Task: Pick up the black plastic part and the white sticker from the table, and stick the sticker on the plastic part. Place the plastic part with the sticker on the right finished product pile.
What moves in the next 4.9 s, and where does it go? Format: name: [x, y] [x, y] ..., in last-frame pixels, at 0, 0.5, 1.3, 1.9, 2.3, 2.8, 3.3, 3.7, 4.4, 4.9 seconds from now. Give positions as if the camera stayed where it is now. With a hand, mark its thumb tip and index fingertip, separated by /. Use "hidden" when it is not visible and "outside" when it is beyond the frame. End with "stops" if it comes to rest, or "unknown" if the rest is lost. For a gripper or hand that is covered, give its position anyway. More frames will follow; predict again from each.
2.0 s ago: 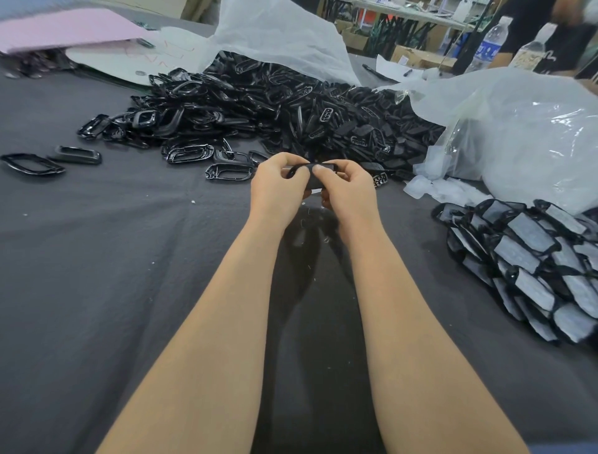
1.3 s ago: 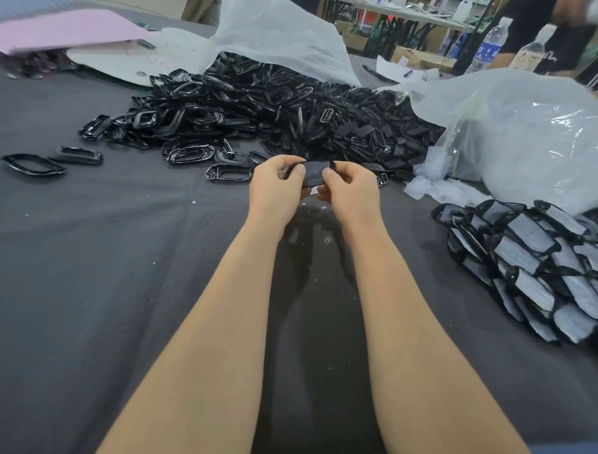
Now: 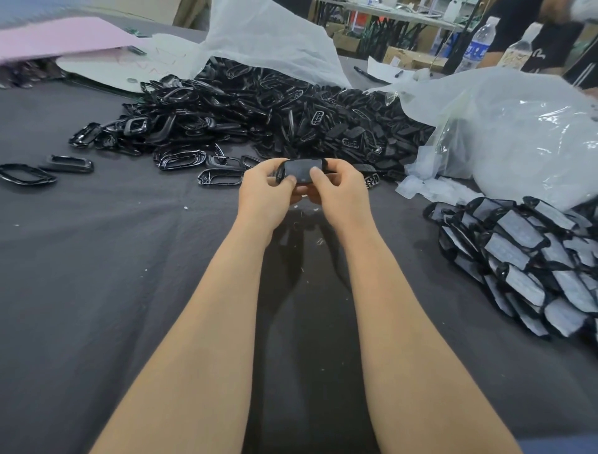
black plastic part with sticker: [302, 171] [355, 167] [533, 217] [526, 223] stops
glossy black plastic frame: [221, 178] [221, 178] [221, 178] [221, 178] [249, 174] [283, 169] [293, 174] [296, 174] [323, 170] [320, 176]
flat black plastic insert: hidden hidden hidden hidden hidden hidden [347, 173] [333, 168] [327, 171] [323, 177]
left hand: [290, 179]/[297, 162] [342, 165]/[348, 160] [511, 205]/[493, 184] [311, 139]/[310, 129] [192, 159]/[193, 151] [265, 171]/[273, 165] [279, 171]/[285, 163] [284, 171]/[290, 160] [316, 165]/[319, 155] [307, 174]/[314, 167]
right hand: [312, 171]/[310, 166] [363, 164]/[359, 165] [548, 223]/[566, 216] [337, 166]/[331, 162] [224, 185]/[222, 174] [321, 172]/[331, 158] [352, 178]/[355, 177] [348, 169]/[346, 161] [339, 170]/[348, 165] [336, 175]/[342, 167]

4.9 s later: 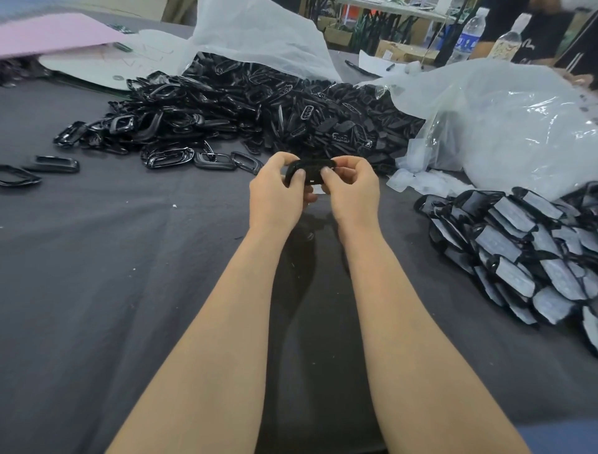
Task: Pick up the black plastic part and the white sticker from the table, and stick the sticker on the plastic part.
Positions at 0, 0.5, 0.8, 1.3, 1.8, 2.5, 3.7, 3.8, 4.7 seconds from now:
glossy black plastic frame: [310, 171] [272, 157] [272, 157] [280, 159] [312, 160] [316, 164] [311, 166] stops
flat black plastic insert: [312, 172] [276, 155] [276, 155] [284, 157] hidden hidden hidden hidden hidden
white sticker: [318, 189] [309, 190] [312, 190] [332, 145] [314, 164] [319, 164] [313, 166] [313, 166] [310, 163]
left hand: [296, 169]/[303, 162] [261, 163]/[260, 155] [260, 163]/[260, 154] [267, 162]/[268, 151] [299, 165]/[306, 152] [303, 164]/[310, 152] [300, 165]/[300, 154] [300, 164]/[300, 154] [306, 170]/[300, 156]
right hand: [326, 169]/[331, 162] [318, 186]/[315, 181] [323, 186]/[330, 182] [342, 154]/[344, 150] [327, 158]/[327, 158] [333, 160]/[334, 155] [323, 164]/[330, 157] [324, 165]/[331, 158] [317, 169]/[328, 156]

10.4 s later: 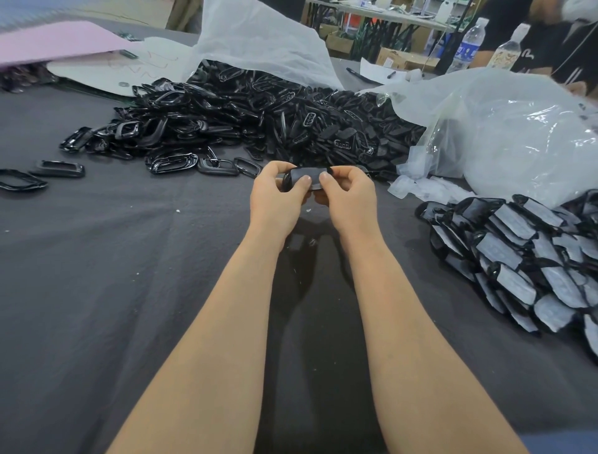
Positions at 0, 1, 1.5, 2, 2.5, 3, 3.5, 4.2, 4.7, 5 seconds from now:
glossy black plastic frame: [307, 179] [316, 173] [314, 169] [320, 173] [323, 176] [313, 172] stops
white sticker: [308, 177] [317, 171] [314, 167] [321, 172] [324, 175] [313, 172] stops
left hand: [306, 177]/[298, 168] [311, 173]/[313, 161] [305, 170]/[306, 156] [315, 175]/[318, 160] [316, 180]/[319, 164] [302, 177]/[302, 158] [298, 180]/[299, 160] [305, 178]/[302, 162] stops
right hand: [323, 173]/[325, 171] [328, 168]/[333, 164] [331, 164]/[335, 161] [338, 165]/[347, 161] [338, 169]/[339, 167] [325, 172]/[331, 162] [315, 178]/[327, 159] [323, 172]/[330, 159] [323, 174]/[328, 167] [327, 171]/[329, 165]

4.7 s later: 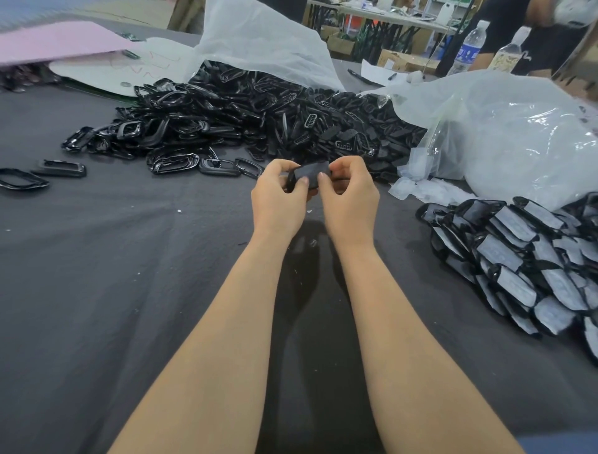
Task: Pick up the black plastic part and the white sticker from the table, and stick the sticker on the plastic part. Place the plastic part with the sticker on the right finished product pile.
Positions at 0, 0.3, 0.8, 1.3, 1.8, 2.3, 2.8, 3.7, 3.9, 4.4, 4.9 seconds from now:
glossy black plastic frame: [308, 175] [310, 176] [313, 179] [311, 181] [305, 184] [313, 183] [313, 181] [309, 181] [312, 182] [315, 177] [504, 186]
white sticker: [310, 174] [312, 175] [314, 177] [311, 180] [309, 181] [316, 183] [315, 181] [310, 181] [313, 182] [316, 177] [505, 187]
left hand: [303, 177]/[302, 167] [304, 176]/[303, 165] [314, 178]/[308, 169] [311, 181]/[305, 172] [309, 178]/[312, 177] [304, 180]/[309, 174] [301, 177]/[303, 169] [293, 186]/[300, 163] [293, 188]/[305, 164] [302, 181]/[299, 160] [482, 178]/[479, 169]
right hand: [324, 175]/[329, 168] [328, 172]/[330, 166] [324, 176]/[329, 170] [322, 176]/[321, 174] [316, 176]/[315, 174] [329, 174]/[328, 172] [323, 181]/[326, 173] [321, 183]/[321, 174] [322, 184]/[325, 174] [324, 176]/[332, 166] [534, 187]/[538, 184]

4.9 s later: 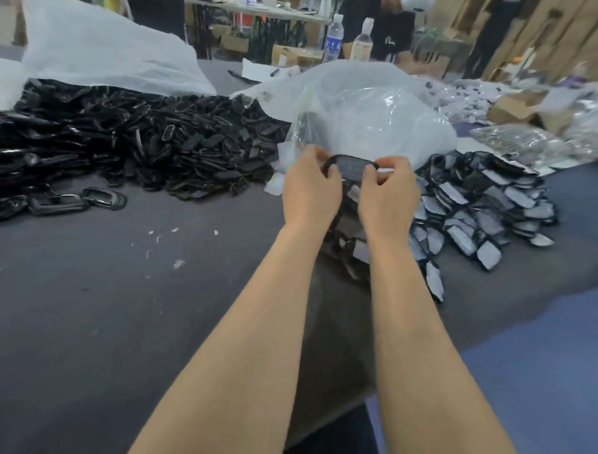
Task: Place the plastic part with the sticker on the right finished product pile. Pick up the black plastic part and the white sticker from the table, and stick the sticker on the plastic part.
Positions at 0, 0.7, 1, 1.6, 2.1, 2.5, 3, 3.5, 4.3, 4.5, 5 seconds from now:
glossy black plastic frame: [350, 168] [370, 194] stops
white sticker: [351, 168] [370, 194] stops
glossy black plastic frame: [104, 198] [104, 198] [115, 198] [138, 200] [156, 201] [163, 198] [169, 192] [178, 189] [173, 193] stops
white sticker: hidden hidden hidden hidden hidden [267, 185] [267, 185] [267, 185] [267, 185] [268, 184] [199, 177]
left hand: [330, 165]/[328, 157] [228, 152]/[230, 141] [90, 173]/[86, 159] [161, 163]/[171, 169] [130, 197]/[140, 189] [132, 196]/[141, 186] [137, 191]/[135, 190] [153, 190]/[148, 184] [153, 192]/[145, 190] [152, 192]/[145, 190] [148, 190]/[139, 189]
right hand: [371, 165]/[377, 161] [264, 160]/[258, 155] [119, 197]/[117, 183] [164, 172]/[156, 170] [200, 194]/[204, 185] [219, 195]/[222, 188] [180, 189]/[178, 178] [183, 186]/[191, 180] [238, 188]/[259, 194] [240, 194]/[270, 191] [231, 173]/[231, 164]

